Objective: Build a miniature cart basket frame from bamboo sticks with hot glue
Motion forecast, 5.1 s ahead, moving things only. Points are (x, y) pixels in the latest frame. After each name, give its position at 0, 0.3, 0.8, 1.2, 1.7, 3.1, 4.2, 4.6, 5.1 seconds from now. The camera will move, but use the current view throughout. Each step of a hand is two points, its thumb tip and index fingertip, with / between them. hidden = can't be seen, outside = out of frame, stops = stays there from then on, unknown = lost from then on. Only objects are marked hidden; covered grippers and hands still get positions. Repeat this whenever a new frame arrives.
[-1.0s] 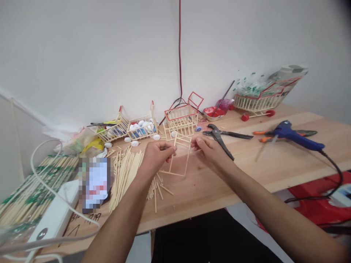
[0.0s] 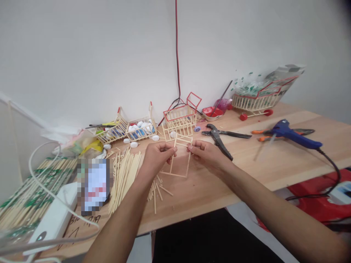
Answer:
left hand: (179, 149)/(176, 153) (181, 151)/(177, 154) (179, 151)/(176, 155) (178, 151)/(177, 155) (178, 151)/(176, 155) (180, 151)/(177, 154) (185, 152)/(181, 150) (185, 153)/(183, 150) (185, 156)/(185, 150)

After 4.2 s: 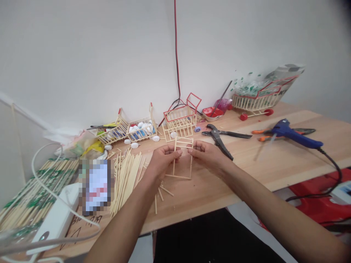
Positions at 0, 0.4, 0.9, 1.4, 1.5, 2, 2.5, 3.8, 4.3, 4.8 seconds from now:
left hand: (185, 152)/(181, 151) (186, 153)/(183, 150) (185, 156)/(185, 150) (184, 158)/(186, 150) (184, 159)/(187, 150) (184, 159)/(187, 148) (184, 153)/(183, 153) (183, 149)/(180, 154) (179, 148)/(178, 154) (179, 148)/(177, 154)

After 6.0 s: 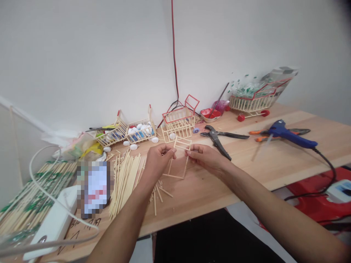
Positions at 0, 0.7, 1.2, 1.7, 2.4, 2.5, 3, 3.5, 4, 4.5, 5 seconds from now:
left hand: (175, 150)/(175, 155) (175, 150)/(175, 155) (176, 150)/(175, 155) (177, 151)/(176, 159) (177, 150)/(178, 158) (177, 149)/(179, 157) (174, 145)/(176, 148) (174, 146)/(175, 145) (173, 148)/(174, 148) stops

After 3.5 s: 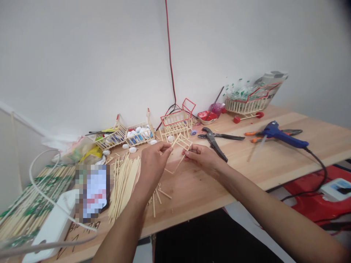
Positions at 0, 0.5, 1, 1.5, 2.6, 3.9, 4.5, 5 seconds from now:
rectangular bamboo stick frame: (177, 154) (177, 155) (177, 155) (177, 155) (175, 154) (170, 151) (173, 150) (174, 151)
blue hot glue gun: (276, 132) (276, 132) (276, 132) (276, 132) (276, 132) (276, 132) (277, 132) (251, 140)
right hand: (184, 153)/(186, 154) (184, 153)/(186, 154) (184, 153)/(185, 154) (184, 153)/(185, 154) (184, 155)/(183, 154) (209, 133)/(204, 137) (281, 141)/(288, 134) unknown

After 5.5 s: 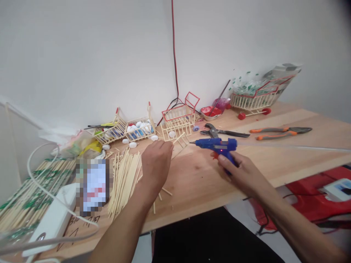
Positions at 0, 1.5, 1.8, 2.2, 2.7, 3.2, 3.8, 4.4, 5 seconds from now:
blue hot glue gun: (219, 147) (208, 157) (208, 157) (209, 157) (208, 157) (208, 157) (209, 157) (210, 157) (235, 144)
right hand: (215, 159)/(211, 158) (209, 166)/(206, 160) (209, 167)/(206, 161) (209, 166)/(207, 161) (209, 167)/(207, 163) (209, 167)/(208, 163) (210, 166)/(207, 159) (211, 166)/(208, 162) (235, 153)/(228, 154)

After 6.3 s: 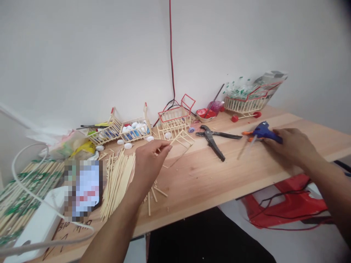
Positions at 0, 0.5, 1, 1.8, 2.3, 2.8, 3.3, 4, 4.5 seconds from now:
rectangular bamboo stick frame: (175, 149) (172, 148) (172, 147) (172, 146) (172, 147) (171, 147) (173, 146) (170, 142) (172, 148)
left hand: (169, 147)/(172, 146) (166, 144)/(167, 143) (166, 144)/(166, 143) (175, 148)/(179, 142) (175, 147)/(178, 143) (174, 147)/(176, 147) (174, 146)/(176, 144) (161, 137)/(163, 142) (164, 140)/(163, 151)

